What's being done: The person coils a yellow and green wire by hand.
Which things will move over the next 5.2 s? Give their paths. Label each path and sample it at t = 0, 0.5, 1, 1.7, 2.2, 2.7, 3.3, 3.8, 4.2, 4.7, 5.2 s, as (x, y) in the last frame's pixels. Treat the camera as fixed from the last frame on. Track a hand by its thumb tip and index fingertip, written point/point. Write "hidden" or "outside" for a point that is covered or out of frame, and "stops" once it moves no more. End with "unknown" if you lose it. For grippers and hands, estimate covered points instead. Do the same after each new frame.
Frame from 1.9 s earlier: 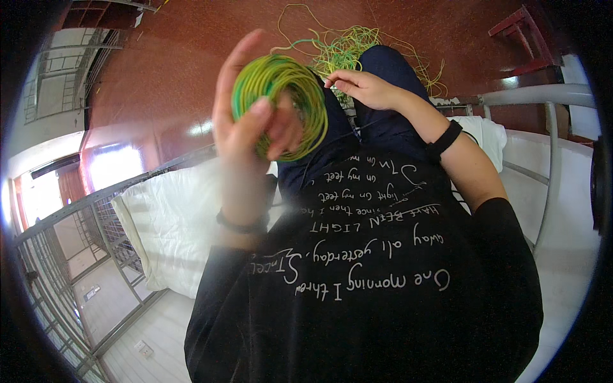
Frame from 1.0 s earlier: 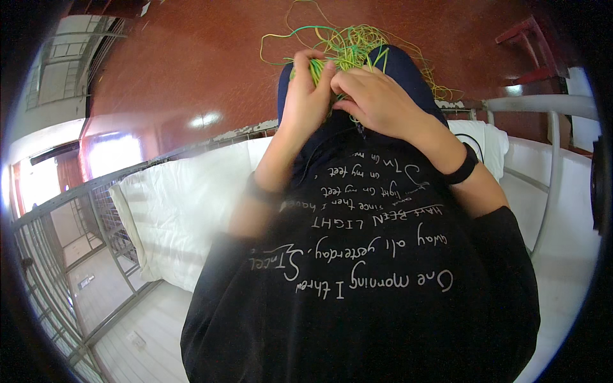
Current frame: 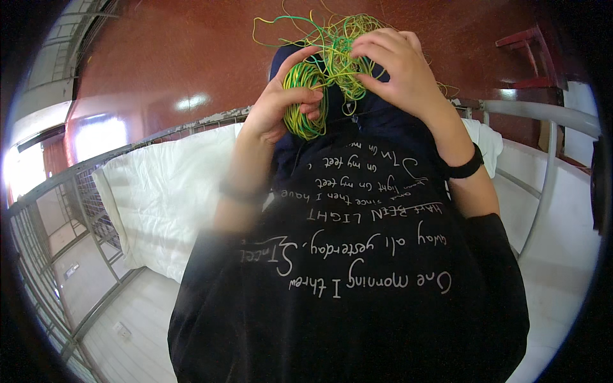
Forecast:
yellow and green wire: (308, 91) (311, 88) (322, 66) (334, 73) (340, 71) (351, 61) (365, 61) (373, 63) (371, 63) (363, 61) (377, 74)
left hand: (320, 96)/(319, 53) (320, 83)/(311, 40) (333, 76)/(319, 36) (346, 88)/(341, 37) (359, 82)/(344, 36) (369, 68)/(345, 37) (396, 78)/(371, 28) (400, 81)/(378, 41) (390, 78)/(372, 43) (388, 84)/(376, 51) (399, 97)/(382, 60)
right hand: (364, 75)/(358, 55) (344, 73)/(345, 55) (376, 38)/(381, 46) (393, 79)/(408, 74) (379, 80)/(382, 72) (402, 38)/(398, 39) (413, 37)/(410, 39) (415, 48)/(418, 47) (413, 64)/(415, 62) (409, 85)/(406, 85) (418, 74)/(416, 87)

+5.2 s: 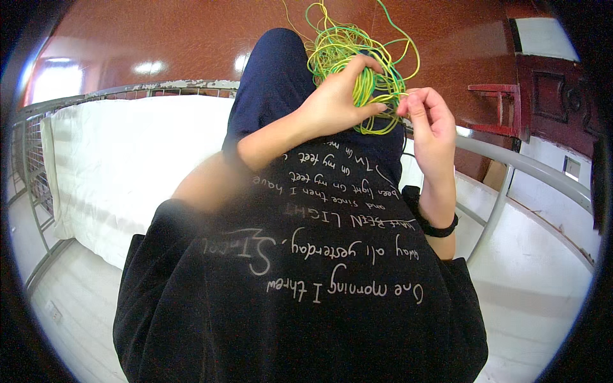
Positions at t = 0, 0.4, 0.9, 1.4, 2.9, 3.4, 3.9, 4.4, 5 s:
yellow and green wire: (370, 82) (363, 68) (376, 83) (374, 86) (370, 87) (375, 93) (370, 87) (367, 92) (362, 80)
left hand: (381, 109)/(378, 71) (386, 102)/(388, 70) (390, 114)/(390, 80) (386, 112)/(389, 75) (379, 113)/(383, 80) (379, 110)/(389, 83) (383, 116)/(387, 83) (380, 120)/(384, 90) (378, 103)/(379, 63)
right hand: (411, 94)/(404, 104) (420, 105)/(399, 112) (441, 105)/(416, 108) (435, 111)/(419, 77) (403, 86)/(405, 90) (417, 95)/(392, 114) (409, 92)/(386, 89) (394, 106)/(389, 92) (392, 116)/(391, 110)

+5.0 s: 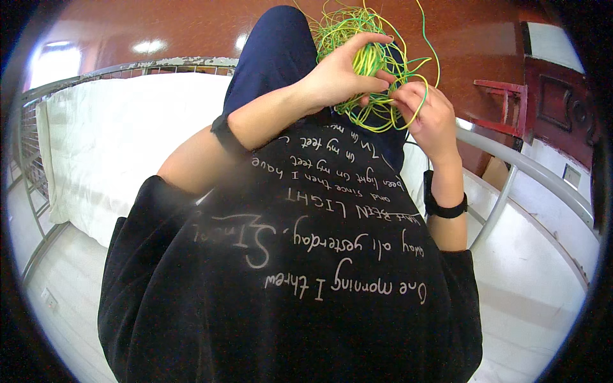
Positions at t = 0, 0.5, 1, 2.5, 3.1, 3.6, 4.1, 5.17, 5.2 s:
yellow and green wire: (370, 63) (366, 58) (360, 65) (318, 64) (327, 69) (295, 39) (178, 20) (187, 8) (191, 7)
left hand: (385, 89)/(388, 47) (381, 74)/(381, 46) (374, 81)/(377, 49) (335, 76)/(332, 49) (346, 96)/(356, 61) (327, 53)/(330, 6) (135, 20)/outside (186, 16)/outside (197, 13)/outside
right hand: (399, 103)/(398, 97) (400, 117)/(402, 111) (387, 109)/(384, 82) (372, 91)/(384, 98) (346, 101)/(346, 92) (379, 73)/(392, 30) (451, 81)/(464, 48) (396, 127)/(432, 4) (397, 129)/(433, 4)

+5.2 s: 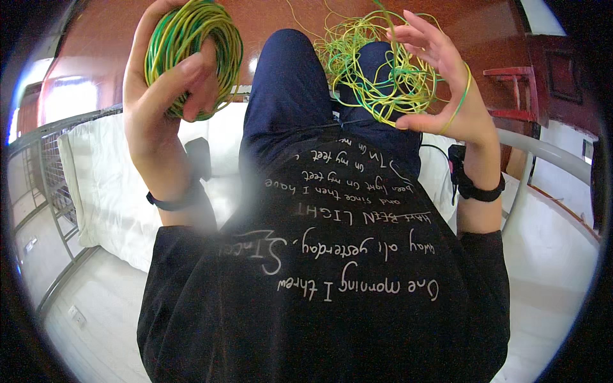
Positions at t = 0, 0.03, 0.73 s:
yellow and green wire: (193, 56) (196, 55) (222, 46)
left hand: (193, 66)/(199, 2) (202, 63)/(203, 1) (253, 95)/(302, 44)
right hand: (399, 134)/(409, 7) (400, 135)/(410, 7) (498, 66)/(456, 1)

